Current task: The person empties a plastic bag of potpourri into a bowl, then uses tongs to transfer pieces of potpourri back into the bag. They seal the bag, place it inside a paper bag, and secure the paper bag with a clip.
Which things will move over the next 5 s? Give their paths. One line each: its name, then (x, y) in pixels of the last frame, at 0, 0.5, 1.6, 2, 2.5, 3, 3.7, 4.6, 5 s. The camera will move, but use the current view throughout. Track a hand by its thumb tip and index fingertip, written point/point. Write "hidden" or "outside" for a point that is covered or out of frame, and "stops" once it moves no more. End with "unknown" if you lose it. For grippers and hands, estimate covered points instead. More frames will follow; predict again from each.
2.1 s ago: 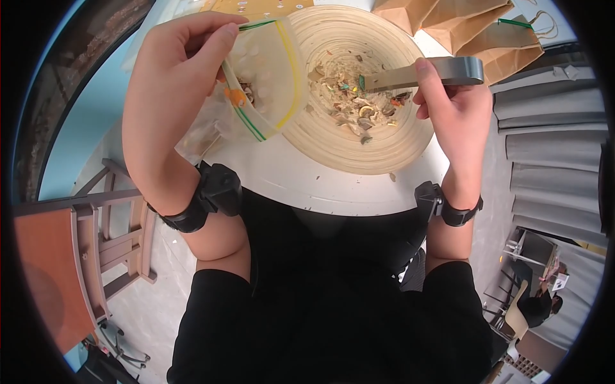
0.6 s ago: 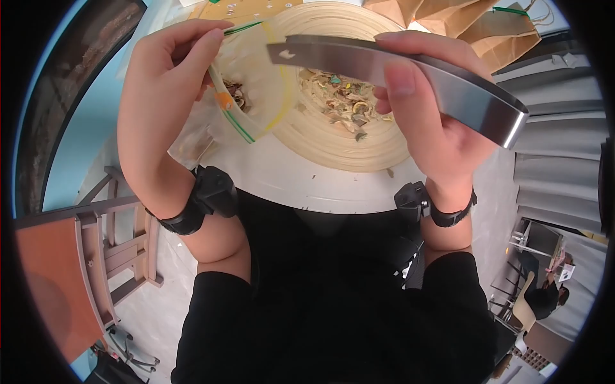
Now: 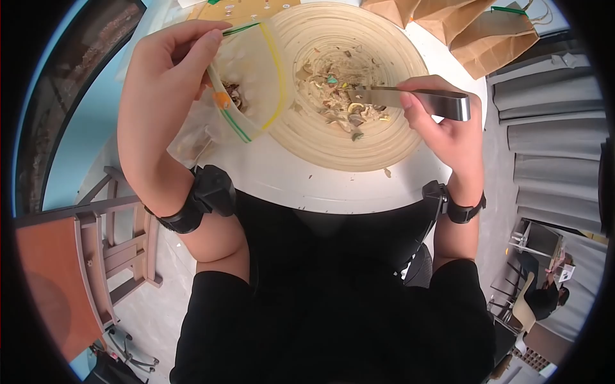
metal tongs: (408, 98) (399, 63) (435, 87) (412, 55) (390, 58) (375, 54) (409, 103) (425, 112) (402, 100)
right hand: (405, 100)/(407, 94) (407, 53)/(404, 39) (429, 82)/(435, 85) (418, 43)/(411, 38) (386, 50)/(394, 71) (355, 59)/(378, 70) (411, 95)/(413, 89) (418, 109)/(422, 101) (400, 96)/(401, 92)

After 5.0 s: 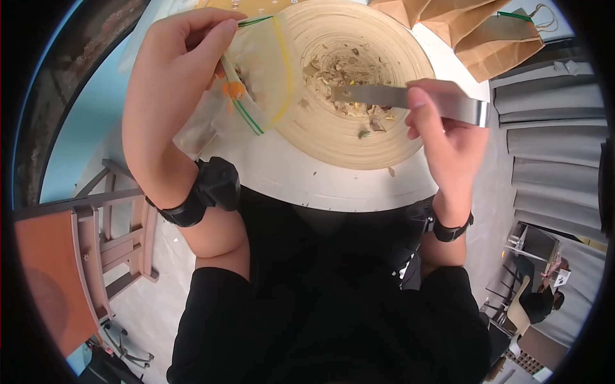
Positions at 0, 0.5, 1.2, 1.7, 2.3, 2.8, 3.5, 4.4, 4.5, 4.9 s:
metal tongs: (411, 99) (420, 93) (432, 147) (415, 90) (442, 108) (450, 100) (445, 71) (430, 117) (432, 115) (425, 91)
left hand: (234, 27)/(240, 26) (239, 29)/(247, 27) (241, 35)/(248, 32) (249, 29)/(257, 29) (238, 27)/(248, 25) (237, 31)/(247, 27) (244, 31)/(251, 28) stops
right hand: (409, 95)/(411, 91) (409, 90)/(412, 85) (431, 152)/(437, 139) (434, 99)/(440, 82) (448, 97)/(445, 107) (459, 90)/(451, 96) (445, 69)/(441, 64) (432, 109)/(425, 113) (435, 108)/(428, 112) (426, 87)/(426, 88)

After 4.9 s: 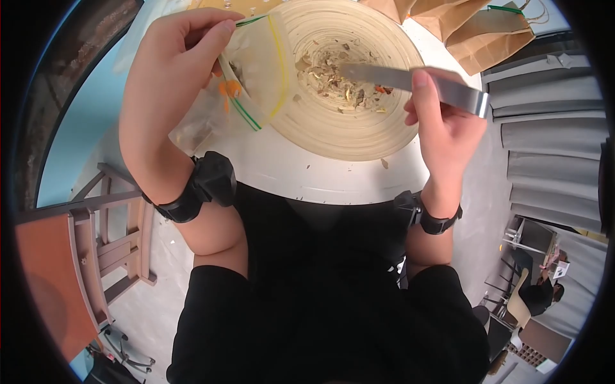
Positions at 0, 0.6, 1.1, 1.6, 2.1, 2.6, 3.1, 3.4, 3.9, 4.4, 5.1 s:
clear zip bag with orange print: (238, 83) (236, 87) (237, 87) (239, 84) (238, 87) (235, 85) (172, 87) (287, 223) (448, 288) (441, 204) (447, 231)
metal tongs: (413, 82) (406, 101) (433, 89) (418, 97) (402, 81) (402, 40) (417, 78) (408, 84) stops
left hand: (234, 26)/(240, 24) (231, 29)/(238, 26) (234, 29)/(240, 26) (237, 27)/(244, 25) (237, 29)/(243, 26) (228, 26)/(234, 24) (76, 73)/(95, 42) (151, 174)/(179, 112) (455, 338)/(483, 254) (410, 199)/(406, 175) (413, 214)/(409, 202)
right hand: (413, 77)/(414, 78) (398, 95)/(401, 99) (436, 87)/(434, 80) (416, 88)/(419, 95) (386, 83)/(404, 94) (416, 36)/(408, 24) (441, 85)/(441, 110) (452, 133)/(448, 137) (419, 273)/(471, 219) (454, 224)/(482, 176) (499, 197)/(481, 198)

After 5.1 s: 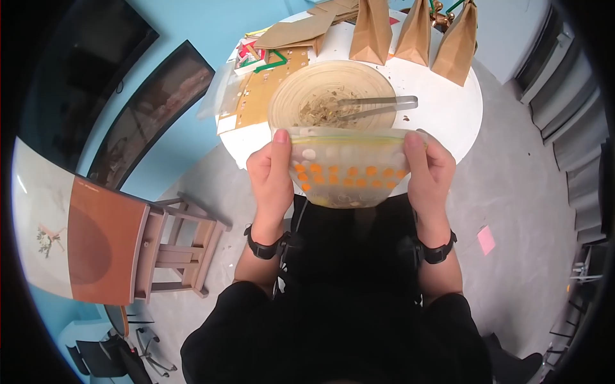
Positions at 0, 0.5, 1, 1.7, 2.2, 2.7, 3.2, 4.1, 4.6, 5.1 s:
clear zip bag with orange print: (348, 167) (344, 159) (334, 165) (336, 164) (315, 146) (314, 159) (320, 153) (327, 152) stops
left hand: (278, 133)/(308, 146) (298, 132)/(305, 130) (326, 141)/(326, 149) (316, 147)/(316, 148) (273, 121)/(269, 120) (346, 102)/(334, 112) (375, 101)/(364, 113) (364, 84)/(348, 116) (346, 79)/(329, 114) (339, 76)/(324, 105)
right hand: (407, 137)/(398, 149) (396, 125)/(390, 138) (339, 96)/(349, 98) (312, 107)/(325, 110) (361, 124)/(369, 130) (343, 151)/(350, 150) (344, 158)/(346, 154) (354, 142)/(357, 143) (360, 129)/(364, 133) (360, 123)/(362, 126)

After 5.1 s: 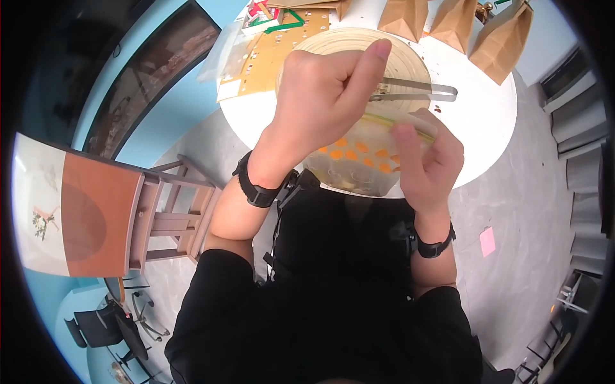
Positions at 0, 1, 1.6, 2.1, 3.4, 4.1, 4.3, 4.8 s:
clear zip bag with orange print: (354, 150) (366, 148) (371, 150) (380, 151) (368, 176) (356, 193) (399, 181) (470, 160)
brown paper bag with handles: (309, 5) (309, 5) (309, 5) (309, 5) (309, 5) (309, 5) (309, 5) outside
left hand: (384, 53)/(354, 88) (354, 47)/(324, 86) (374, 54)/(335, 93) (406, 48)/(373, 103) (454, 111)/(423, 116) (473, 155)/(419, 145) (459, 111)/(408, 117) outside/(260, 1)
right hand: (400, 122)/(401, 125) (421, 121)/(417, 123) (421, 123)/(418, 120) (422, 125)/(422, 121) (388, 150)/(388, 137) (366, 168)/(368, 129) (354, 163)/(350, 133) (486, 180)/(492, 166)

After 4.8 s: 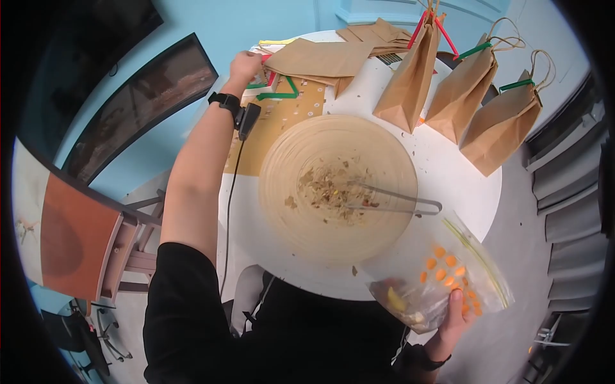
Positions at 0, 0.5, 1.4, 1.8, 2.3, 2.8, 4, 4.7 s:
clear zip bag with orange print: (440, 274) (451, 275) (429, 317) (426, 312) (431, 308) (427, 309) (404, 298) (384, 295)
brown paper bag with handles: (317, 60) (332, 60) (159, 201) (236, 251) (256, 223) (257, 221) (196, 286) (161, 239)
left hand: (265, 53)/(258, 59) (288, 42)/(283, 49) (191, 244)/(187, 251) (308, 319)/(313, 319) (316, 240)/(283, 222) (312, 228)/(288, 228) (174, 280)/(173, 278) (141, 258)/(144, 245)
right hand: (452, 293)/(461, 278) (464, 289)/(467, 279) (444, 331)/(455, 312) (440, 325)/(451, 306) (441, 318)/(449, 303) (438, 319)/(447, 303) (419, 307)/(426, 292) (397, 305)/(405, 286)

